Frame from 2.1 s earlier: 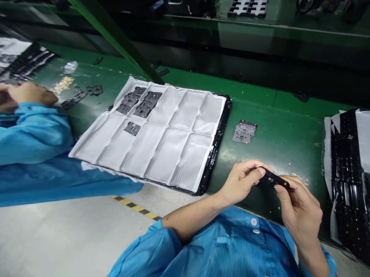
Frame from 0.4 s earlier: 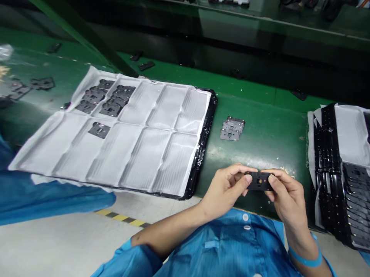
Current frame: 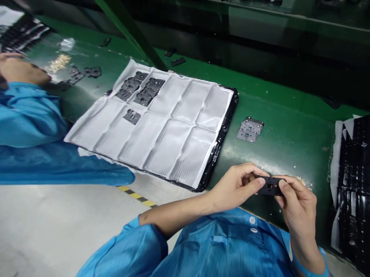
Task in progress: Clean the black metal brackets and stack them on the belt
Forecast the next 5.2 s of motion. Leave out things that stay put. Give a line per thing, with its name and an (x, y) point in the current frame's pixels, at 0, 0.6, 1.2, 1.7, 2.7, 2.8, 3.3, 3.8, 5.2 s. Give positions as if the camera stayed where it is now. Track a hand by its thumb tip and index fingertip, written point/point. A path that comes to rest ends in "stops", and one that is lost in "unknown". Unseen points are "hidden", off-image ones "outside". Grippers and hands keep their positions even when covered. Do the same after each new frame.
black metal bracket: (270, 185) (264, 170) (265, 173) (252, 152) hidden hidden hidden hidden hidden
black metal bracket: hidden hidden hidden hidden hidden hidden (325, 138) (301, 195) (324, 194)
left hand: (267, 181)/(269, 181) (252, 170)/(260, 167) (257, 168)/(259, 168) (244, 149)/(248, 148) (296, 78)/(294, 72) (295, 81)/(294, 75) (290, 130)/(294, 135) (275, 175)/(277, 171) (257, 198)/(259, 173)
right hand: (279, 180)/(273, 181) (268, 173)/(263, 183) (269, 178)/(263, 188) (260, 177)/(259, 171) unknown

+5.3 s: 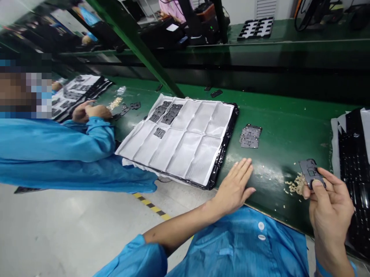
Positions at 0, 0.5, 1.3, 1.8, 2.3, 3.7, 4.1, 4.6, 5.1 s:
black metal bracket: (312, 174) (345, 182) (355, 188) (362, 191) outside (360, 186) (359, 187) (308, 180) (264, 162)
pile of beige paper scraps: (297, 185) (309, 187) (308, 186) (305, 187) (304, 188) (303, 186) (300, 186) stops
left hand: (257, 191)/(255, 168) (311, 200)/(307, 169) (319, 179)/(315, 154) (322, 193)/(330, 175) (323, 179)/(324, 161) (291, 215)/(303, 210) (298, 215)/(296, 182) (281, 175)/(284, 159) (266, 160)/(263, 170)
right hand: (312, 179)/(318, 171) (344, 190)/(354, 182) (356, 198)/(368, 190) (364, 202)/outside outside (360, 197)/outside (358, 197)/outside (310, 189)/(313, 177) (315, 190)/(313, 180)

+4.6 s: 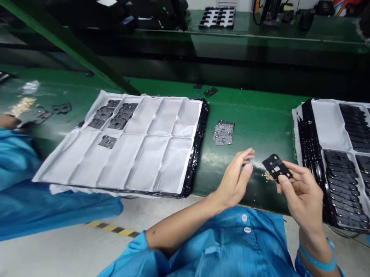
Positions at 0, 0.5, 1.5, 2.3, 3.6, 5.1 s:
black metal bracket: (277, 168) (239, 158) (236, 158) (234, 161) (232, 157) (253, 169)
left hand: (254, 168)/(257, 152) (239, 156)/(239, 165) (233, 157)/(236, 166) (233, 160)/(234, 169) (230, 156)/(232, 164) (250, 168)/(248, 180)
right hand: (279, 176)/(281, 164) (284, 175)/(282, 166) (284, 172)/(277, 156) (245, 173)/(259, 151) (249, 168)/(258, 147) (262, 169)/(256, 168)

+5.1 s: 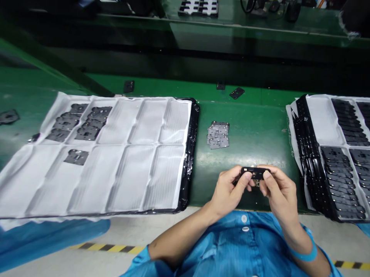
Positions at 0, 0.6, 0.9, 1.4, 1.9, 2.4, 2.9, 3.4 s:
left hand: (252, 173)/(250, 184) (256, 174)/(255, 187) (258, 176)/(257, 190) (257, 176)/(256, 189) (256, 176)/(255, 189) (254, 174)/(254, 184) (252, 169)/(256, 179) (251, 170)/(257, 178)
right hand: (264, 173)/(257, 171) (266, 174)/(259, 174) (269, 173)/(261, 174) (270, 176)/(260, 174) (267, 177)/(262, 175) (265, 177)/(265, 186) (262, 181)/(262, 192) (263, 180)/(261, 190)

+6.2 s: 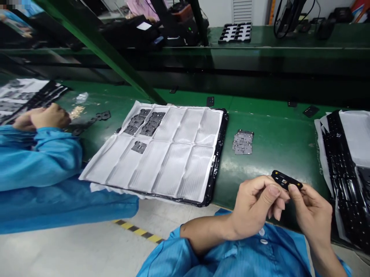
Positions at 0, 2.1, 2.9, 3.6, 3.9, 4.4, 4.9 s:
black metal bracket: (287, 181) (287, 182) (272, 180) (267, 182) (265, 183) stops
right hand: (287, 186)/(285, 193) (288, 189)/(288, 194) (275, 184)/(274, 193) (269, 186)/(268, 196) (268, 189)/(267, 197) (273, 187)/(269, 182) (275, 184)/(268, 183)

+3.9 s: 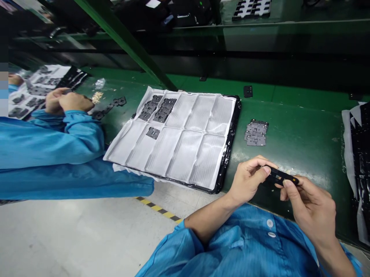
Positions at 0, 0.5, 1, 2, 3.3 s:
left hand: (273, 167)/(276, 171) (280, 175)/(276, 178) (281, 174)/(275, 181) (279, 175)/(276, 182) (277, 175)/(277, 182)
right hand: (284, 183)/(282, 191) (289, 182)/(285, 176) (292, 178)/(283, 177) stops

